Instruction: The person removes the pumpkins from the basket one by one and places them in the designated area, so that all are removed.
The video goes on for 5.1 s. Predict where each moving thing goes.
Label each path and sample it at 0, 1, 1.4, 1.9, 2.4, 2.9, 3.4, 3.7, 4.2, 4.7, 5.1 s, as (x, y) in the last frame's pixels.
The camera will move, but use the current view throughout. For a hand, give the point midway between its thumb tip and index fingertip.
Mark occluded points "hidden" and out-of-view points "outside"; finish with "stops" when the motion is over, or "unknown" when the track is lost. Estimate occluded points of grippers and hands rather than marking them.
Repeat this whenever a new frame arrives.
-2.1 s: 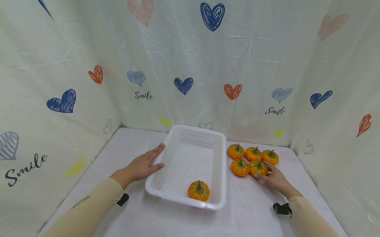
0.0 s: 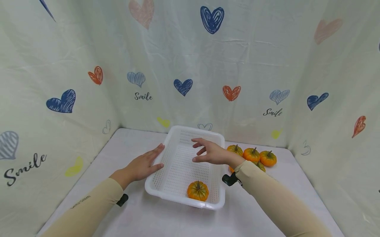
small orange pumpkin: (198, 191) (198, 191) (198, 191) (188, 190) (175, 187) (175, 187) (175, 186) (175, 186) (174, 185) (176, 178) (180, 164)
right hand: (190, 152) (182, 167) (184, 175) (178, 179) (169, 175) (173, 183) (172, 187) (172, 189) (171, 189) (172, 179) (176, 165)

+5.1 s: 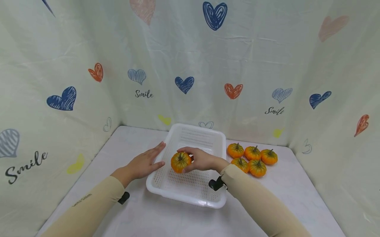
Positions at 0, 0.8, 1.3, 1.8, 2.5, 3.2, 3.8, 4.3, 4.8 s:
small orange pumpkin: (181, 162) (198, 149) (222, 146) (246, 150) (268, 157) (275, 163) (277, 167) (277, 170) (276, 171)
right hand: (177, 163) (196, 149) (220, 146) (244, 149) (268, 156) (275, 163) (278, 166) (279, 168) (277, 169)

